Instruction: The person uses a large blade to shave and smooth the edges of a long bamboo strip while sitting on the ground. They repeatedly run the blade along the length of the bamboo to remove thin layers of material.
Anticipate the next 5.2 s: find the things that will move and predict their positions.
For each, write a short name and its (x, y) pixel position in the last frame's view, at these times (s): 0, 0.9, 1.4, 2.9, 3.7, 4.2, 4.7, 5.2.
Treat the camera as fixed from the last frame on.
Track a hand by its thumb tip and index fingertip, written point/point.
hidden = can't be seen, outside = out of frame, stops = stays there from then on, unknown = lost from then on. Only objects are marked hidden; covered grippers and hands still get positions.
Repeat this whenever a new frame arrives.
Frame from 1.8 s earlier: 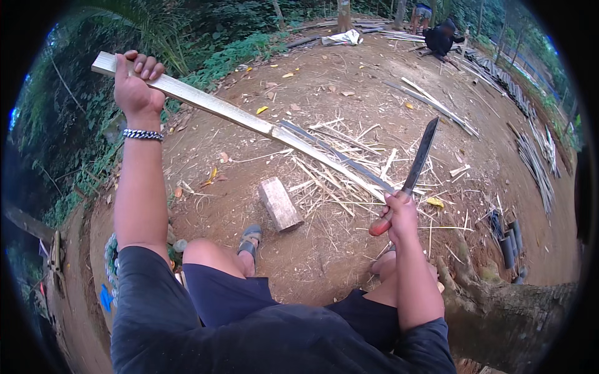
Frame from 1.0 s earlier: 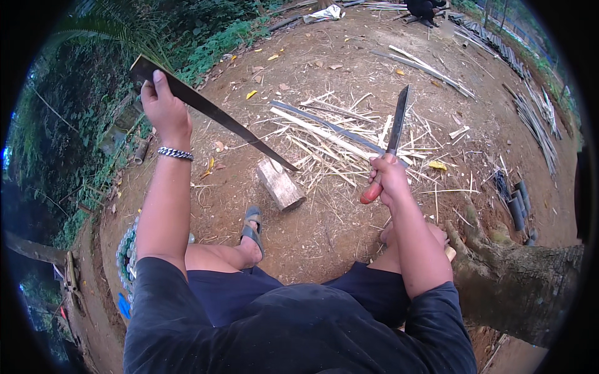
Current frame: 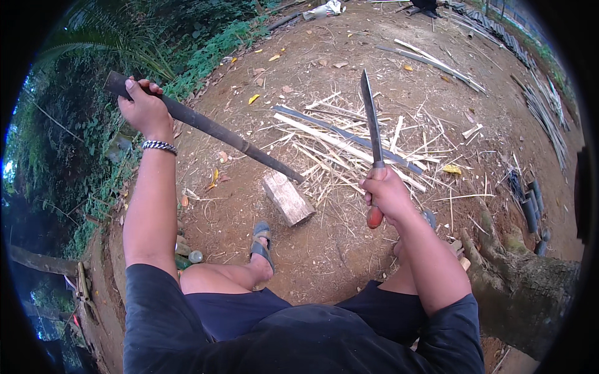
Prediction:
long bamboo strip: (211, 127) (330, 129) (410, 107) (170, 205) (145, 220) (139, 244) (156, 270) (166, 281)
machete with red handle: (377, 151) (348, 143) (419, 130) (345, 221) (356, 212) (346, 221) (206, 243) (224, 231)
left hand: (130, 81)/(135, 80) outside (362, 212)/(362, 169) (96, 236)/(102, 218) (84, 255)/(87, 230) (73, 286)/(75, 254) (96, 328)/(105, 308) (113, 351)/(122, 329)
right hand: (361, 183)/(368, 181) (336, 206)/(348, 188) (395, 143)/(402, 149) (333, 235)/(339, 238) (347, 235)/(353, 237) (339, 241)/(347, 239) (234, 272)/(235, 256) (252, 259)/(252, 250)

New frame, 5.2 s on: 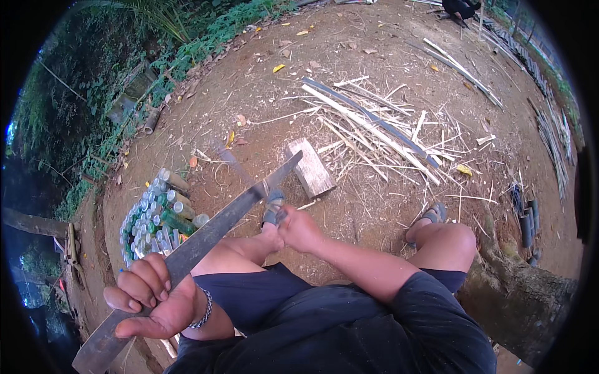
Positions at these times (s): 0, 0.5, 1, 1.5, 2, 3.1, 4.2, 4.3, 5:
long bamboo strip: (206, 237) (212, 242) (223, 250) (230, 248) (231, 235) (145, 187) (192, 207) (196, 211) (208, 232)
machete with red handle: (255, 190) (234, 212) (251, 198) (252, 192) (258, 189) (361, 207) (211, 186) (213, 190) (255, 184)
left hand: (122, 339)/(135, 305) (125, 337)/(144, 308) (145, 356)/(160, 321) (151, 363)/(164, 326) (129, 345)/(152, 316) (70, 227)/(85, 174) (76, 268)/(92, 228) (84, 278)/(99, 238) (115, 321)/(126, 281)
right hand: (283, 222)/(282, 213) (274, 235)/(273, 224) (289, 225)/(289, 215) (289, 225)/(287, 212) (287, 225)/(288, 215) (352, 219)/(354, 223) (257, 233)/(259, 221) (264, 228)/(267, 218) (291, 227)/(291, 218)

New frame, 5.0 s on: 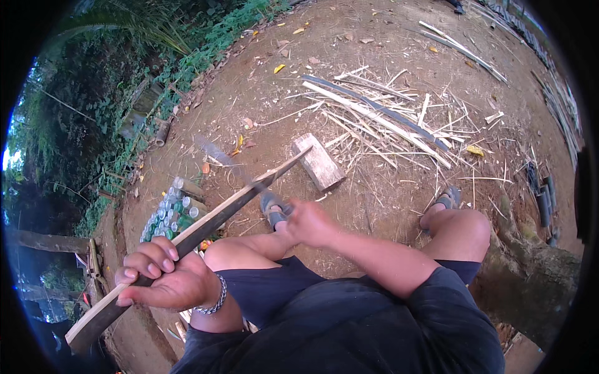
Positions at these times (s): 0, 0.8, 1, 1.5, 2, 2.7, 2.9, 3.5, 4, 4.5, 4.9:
long bamboo strip: (201, 229) (205, 195) (207, 187) (206, 172) (204, 169) (199, 157) (190, 163) (180, 203) (180, 239) (186, 257) (188, 251)
machete with red handle: (255, 184) (258, 175) (284, 165) (283, 161) (273, 164) (330, 173) (337, 182) (308, 179) (211, 218) (263, 201) (283, 197)
left hand: (122, 310)/(131, 275) (89, 273)/(104, 246) (83, 260)/(99, 234) (68, 225)/(87, 206) (62, 200)/(79, 193) (64, 191)/(79, 174) (75, 215)/(89, 182) (97, 245)/(81, 218) (106, 320)/(116, 262) (116, 330)/(131, 273) (114, 331)/(130, 272)
right hand: (293, 222)/(292, 214) (291, 201)/(292, 198) (296, 194)/(297, 187) (299, 187)/(300, 184) (305, 185)/(306, 183) (327, 189)/(329, 190) (333, 200)/(337, 199) (315, 209)/(319, 201) (266, 252)/(266, 239) (299, 236)/(302, 226) (303, 233)/(306, 224)

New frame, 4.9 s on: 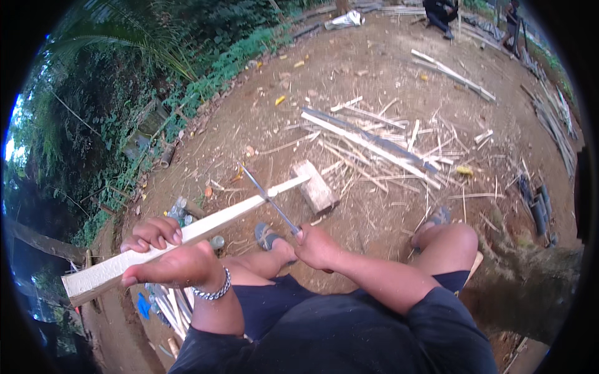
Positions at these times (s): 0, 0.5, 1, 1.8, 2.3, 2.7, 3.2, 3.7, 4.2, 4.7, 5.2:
long bamboo strip: (198, 229) (208, 223) (211, 204) (210, 155) (214, 135) (220, 129) (223, 116) (219, 119) (207, 137) (207, 177) (218, 175)
machete with red handle: (279, 210) (244, 223) (282, 199) (289, 190) (271, 173) (299, 185) (309, 193) (316, 200) (301, 202) (215, 189) (284, 183)
left hand: (120, 288)/(144, 243) (120, 291)/(144, 248) (115, 268)/(143, 229) (88, 142)/(118, 142) (112, 78)/(125, 90) (124, 69)/(136, 71) (124, 56)/(144, 66) (116, 68)/(142, 73) (95, 134)/(131, 113) (97, 207)/(134, 183) (112, 212)/(149, 180)
right hand: (295, 242)/(299, 235) (289, 241)/(291, 233) (296, 224)/(300, 217) (295, 212)/(297, 209) (287, 200)/(288, 197) (302, 202)/(304, 202) (311, 208)/(312, 210) (312, 218)/(314, 217) (298, 222)/(301, 221) (258, 226)/(260, 217) (297, 212)/(298, 208)

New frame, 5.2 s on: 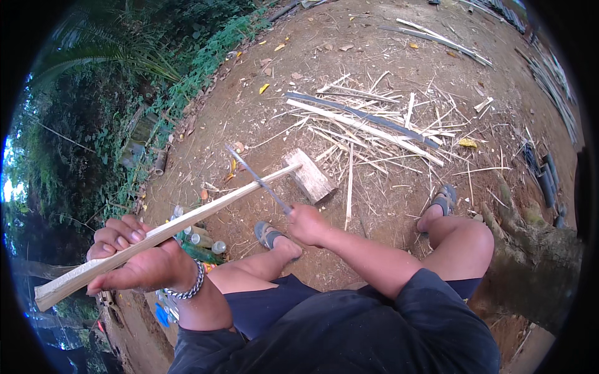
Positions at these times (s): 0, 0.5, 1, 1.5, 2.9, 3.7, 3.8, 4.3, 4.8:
long bamboo strip: (178, 224) (187, 215) (189, 195) (194, 193) (162, 207) (177, 257) (174, 250) (176, 233) (190, 201)
machete with red handle: (270, 191) (240, 198) (279, 185) (243, 200) (307, 196) (264, 201) (255, 204) (226, 213) (262, 187)
left hand: (90, 294)/(114, 248) (82, 294)/(107, 254) (63, 255)/(95, 231) (48, 240)/(79, 218) (74, 268)/(74, 210) (113, 334)/(121, 279) (104, 328)/(112, 273) (93, 317)/(104, 268) (74, 276)/(89, 241)
right hand: (288, 221)/(289, 214) (280, 235)/(278, 225) (297, 210)/(299, 204) (287, 216)/(288, 212) (313, 213)/(318, 211) (279, 229)/(288, 224) (277, 233)/(284, 227) (269, 240)/(270, 233) (290, 208)/(291, 201)

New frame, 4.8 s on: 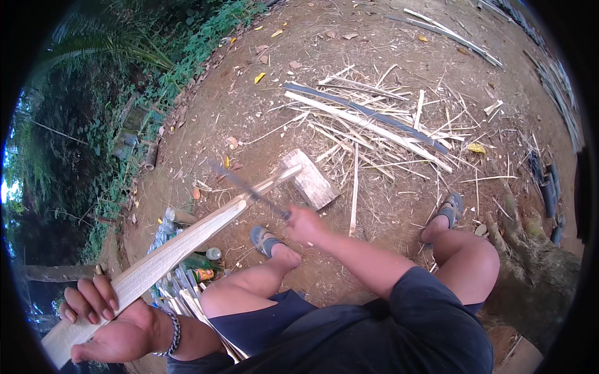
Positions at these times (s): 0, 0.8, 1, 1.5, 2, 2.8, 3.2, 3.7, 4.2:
long bamboo strip: (178, 249) (186, 214) (184, 212) (178, 223) (191, 284) (186, 247) (191, 221) (174, 248) (168, 319)
machete with red handle: (260, 198) (255, 199) (305, 183) (305, 187) (257, 210) (306, 191) (316, 191) (319, 192) (187, 278)
left hand: (77, 361)/(76, 314) (46, 264)/(52, 265) (48, 267)/(54, 268) (58, 322)/(61, 284) outside/(117, 361) outside/(84, 330) (65, 337)/(61, 299) (90, 360)/(72, 316) outside/(120, 351)
right hand: (291, 223)/(292, 214) (288, 216)/(286, 210) (314, 198)/(317, 197) (310, 207)/(313, 207) (284, 241)/(289, 233) (317, 210)/(318, 206) (319, 210)/(322, 206) (322, 210)/(325, 207) (253, 307)/(251, 292)

